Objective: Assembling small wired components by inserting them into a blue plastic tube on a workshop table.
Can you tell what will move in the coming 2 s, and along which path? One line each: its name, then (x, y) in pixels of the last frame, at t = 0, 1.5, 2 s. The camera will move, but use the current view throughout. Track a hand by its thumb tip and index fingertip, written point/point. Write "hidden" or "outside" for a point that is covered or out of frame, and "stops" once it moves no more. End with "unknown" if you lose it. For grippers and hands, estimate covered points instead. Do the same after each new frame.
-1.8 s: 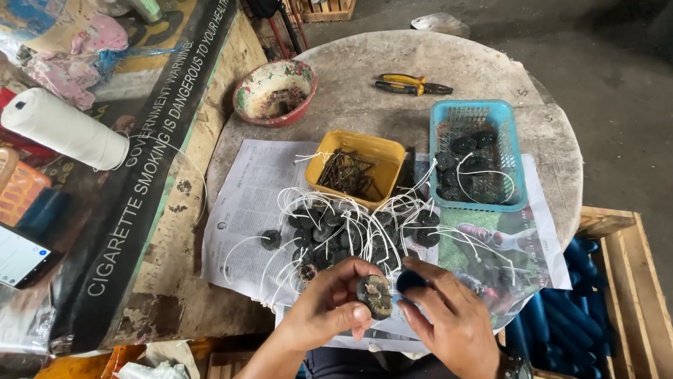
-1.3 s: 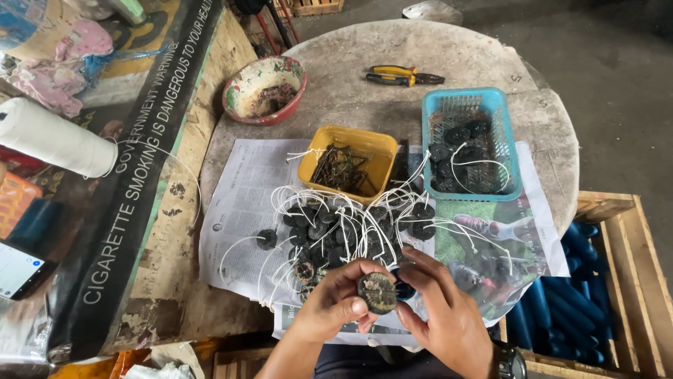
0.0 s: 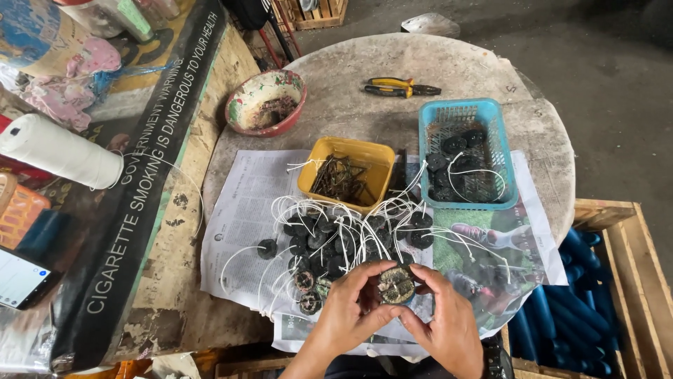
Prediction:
blue plastic tube: hidden (471, 271) (439, 271)
black rubber disc with white string: (395, 285) (526, 238) (472, 268)
left hand: (401, 310)/(393, 265) (408, 289)/(408, 280) (402, 264)/(402, 268)
right hand: (398, 309)/(417, 268) (528, 255)/(514, 233) (476, 278)/(471, 298)

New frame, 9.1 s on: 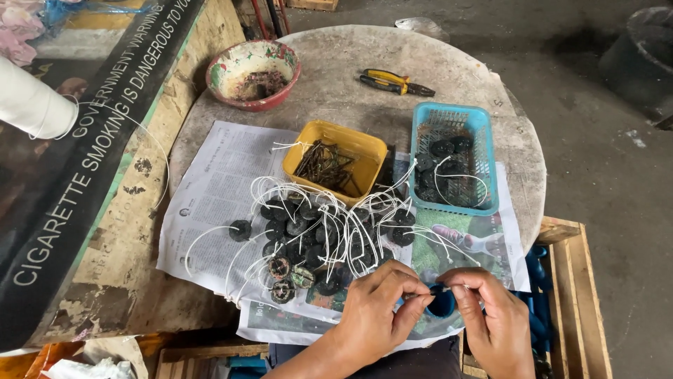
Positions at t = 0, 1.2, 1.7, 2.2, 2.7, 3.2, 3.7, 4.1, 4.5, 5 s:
blue plastic tube: (440, 301) (412, 293) (406, 288) (410, 277) (410, 271) (408, 271) (414, 288) (422, 287) (422, 294) (453, 276)
rusty nail: (429, 294) (408, 279) (404, 278) (409, 276) (406, 276) (403, 273) (409, 278) (420, 284) (424, 296) hidden
left hand: (428, 297)/(424, 287) (394, 254)/(397, 282) (395, 241)/(385, 267) (384, 256)/(382, 289) (387, 275)/(383, 300) (393, 270)/(381, 293) (391, 278)/(385, 304) (409, 297)/(399, 306) (420, 317)/(397, 317) (407, 317)/(401, 286)
right hand: (459, 287)/(449, 281) (431, 278)/(420, 284) (407, 301)/(413, 265) (422, 288)/(422, 261) (430, 278)/(421, 269) (419, 272)/(414, 268) (408, 303)/(414, 263) (419, 300)/(418, 276) (417, 307)/(424, 281) (485, 287)/(487, 278)

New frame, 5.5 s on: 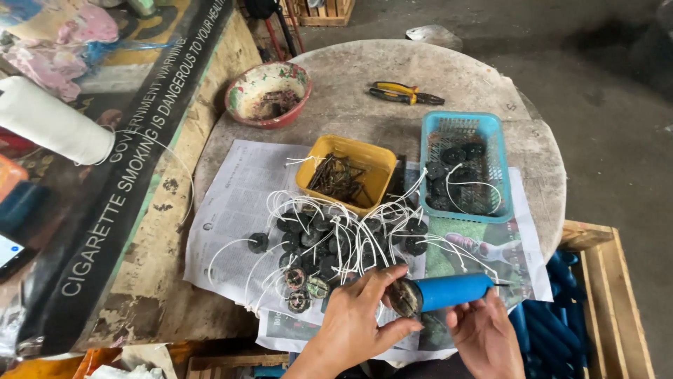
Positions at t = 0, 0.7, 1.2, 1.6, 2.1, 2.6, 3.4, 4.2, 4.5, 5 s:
blue plastic tube: (452, 291) (434, 299) (398, 295) (401, 294) (414, 302) (414, 301) (417, 298) (419, 291) (411, 301) (418, 311)
black rubber disc with white string: (404, 298) (419, 295) (383, 287) (387, 287) (402, 287) (399, 288) (401, 284) (410, 276) (415, 276) (406, 298)
left hand: (421, 324)/(404, 265) (416, 317)/(410, 267) (395, 308)/(385, 259) (398, 311)/(390, 257) (385, 301)/(387, 270) (374, 293)/(378, 278) (376, 283)/(384, 271) (326, 290)/(343, 290) (335, 308)/(350, 322) (350, 325)/(357, 312)
right hand: (493, 288)/(468, 291) (422, 319)/(433, 278) (391, 308)/(390, 268) (392, 308)/(394, 269) (395, 308)/(396, 266) (392, 308)/(391, 269) (392, 304)/(394, 262) (401, 300)/(403, 250) (409, 297)/(410, 252) (394, 329)/(400, 267)

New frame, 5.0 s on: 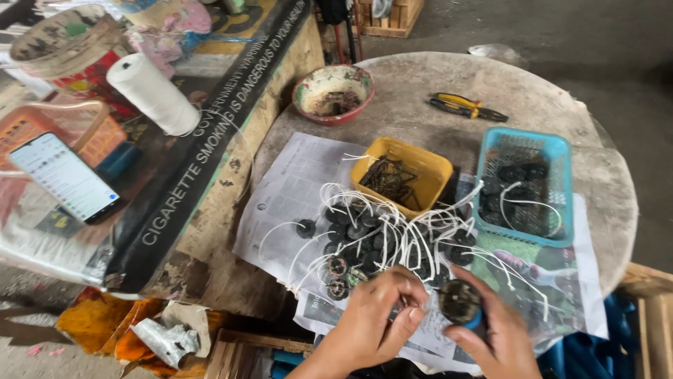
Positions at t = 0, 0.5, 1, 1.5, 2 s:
blue plastic tube: (471, 316) (459, 330) (456, 332) (445, 343) (428, 344)
black rubber disc with white string: (460, 301) (442, 313) (439, 319) (452, 286) (445, 280)
left hand: (417, 307)/(419, 299) (444, 340)/(440, 286) (442, 343)/(438, 297) (405, 308)/(411, 279) (417, 342)/(404, 324)
right hand: (444, 329)/(455, 270) (436, 336)/(444, 270) (440, 341)/(438, 275) (457, 307)/(434, 263) (456, 292)/(422, 272)

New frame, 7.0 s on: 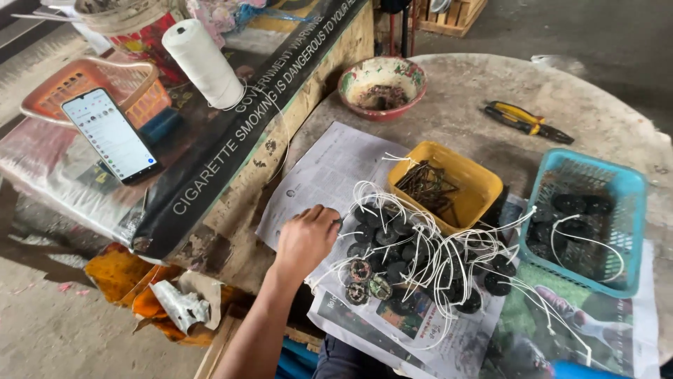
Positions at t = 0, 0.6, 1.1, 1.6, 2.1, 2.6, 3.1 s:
blue plastic tube: hidden (526, 364) (499, 347) (484, 325) (487, 328) stops
black rubber disc with white string: (336, 222) (320, 217) (359, 248) (441, 310) (453, 310) (443, 300) (405, 322)
left hand: (332, 223)/(332, 222) (319, 225)/(327, 206) (361, 261)/(376, 234) (441, 317)/(468, 300) (453, 316)/(477, 299) (444, 308)/(466, 289) (411, 331)/(441, 311)

